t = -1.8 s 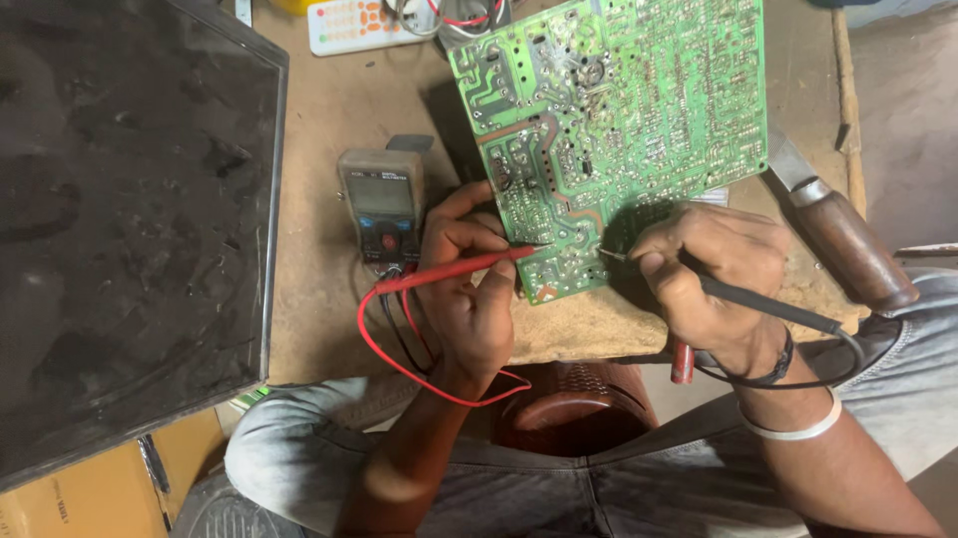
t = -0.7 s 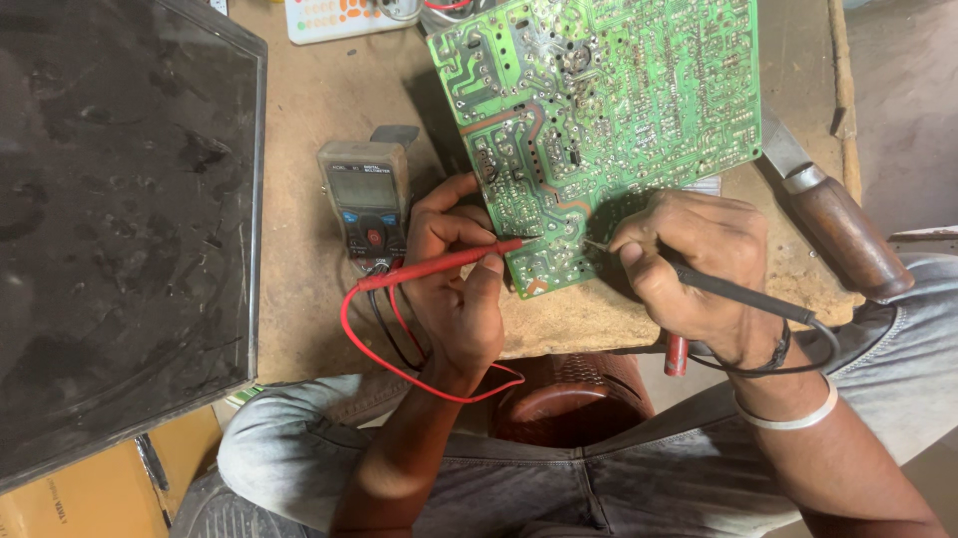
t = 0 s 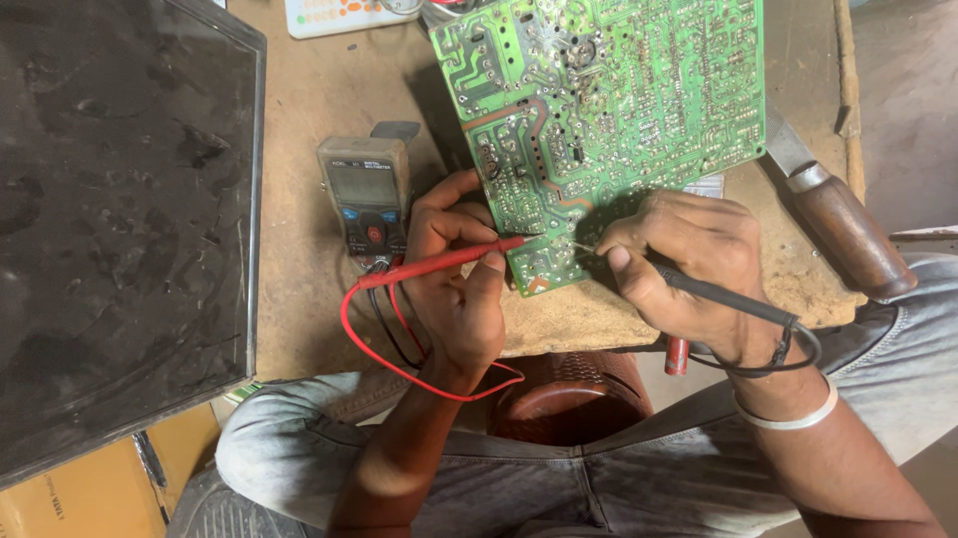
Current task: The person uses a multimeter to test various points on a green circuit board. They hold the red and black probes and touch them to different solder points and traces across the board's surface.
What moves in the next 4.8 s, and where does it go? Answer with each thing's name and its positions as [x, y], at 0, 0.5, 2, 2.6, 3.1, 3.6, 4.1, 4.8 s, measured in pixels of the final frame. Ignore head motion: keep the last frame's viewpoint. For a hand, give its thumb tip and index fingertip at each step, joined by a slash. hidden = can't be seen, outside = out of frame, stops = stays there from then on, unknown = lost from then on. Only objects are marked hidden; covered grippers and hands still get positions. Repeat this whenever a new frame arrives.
black multimeter probe: [696, 288] [694, 289] [684, 299] [681, 300] [680, 298] [679, 299] [678, 300] [671, 298]
right hand: [613, 250]/[614, 248] [606, 254]/[612, 249] [609, 273]/[605, 273] [602, 271]/[600, 268] [606, 268]/[600, 268] [602, 272]/[598, 268] stops

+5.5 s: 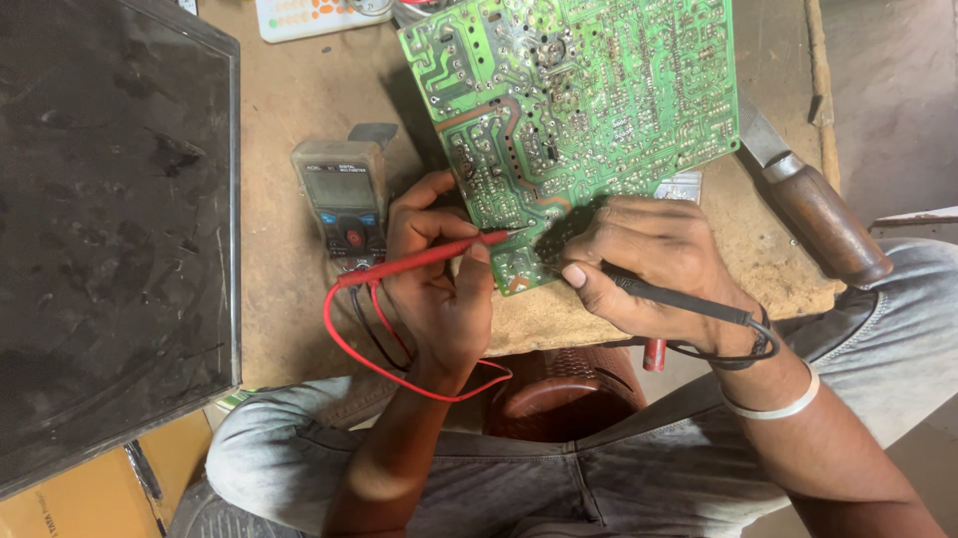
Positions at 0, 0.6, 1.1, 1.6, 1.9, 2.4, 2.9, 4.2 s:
black multimeter probe: [656, 293] [618, 289] [625, 286] [631, 286] [624, 294] [633, 309] stops
right hand: [567, 268]/[579, 264] [545, 271]/[555, 244] [552, 269]/[558, 255] [549, 267]/[557, 260] [570, 266]/[575, 262] [580, 281]/[585, 276] [571, 294]/[578, 279] [574, 293]/[574, 279]

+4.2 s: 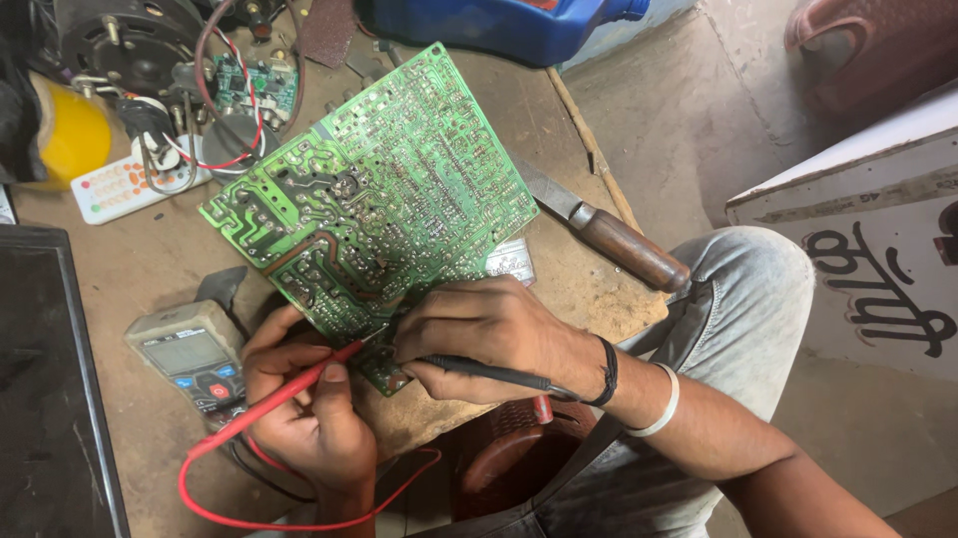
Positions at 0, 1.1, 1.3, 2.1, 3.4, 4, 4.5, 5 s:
black multimeter probe: [472, 368] [460, 378] [455, 372] [460, 383] [460, 378] [447, 382] stops
left hand: [337, 361]/[323, 349] [337, 361]/[323, 352] [333, 361]/[321, 352] [335, 359]/[324, 356] [337, 358]/[323, 351] [329, 362]/[315, 357] [325, 364]/[308, 357] [325, 363]/[306, 360]
right hand: [415, 370]/[408, 358] [405, 389]/[397, 370] [403, 384]/[389, 357] [406, 393]/[395, 373] [408, 383]/[395, 366] [396, 385]/[382, 372] stops

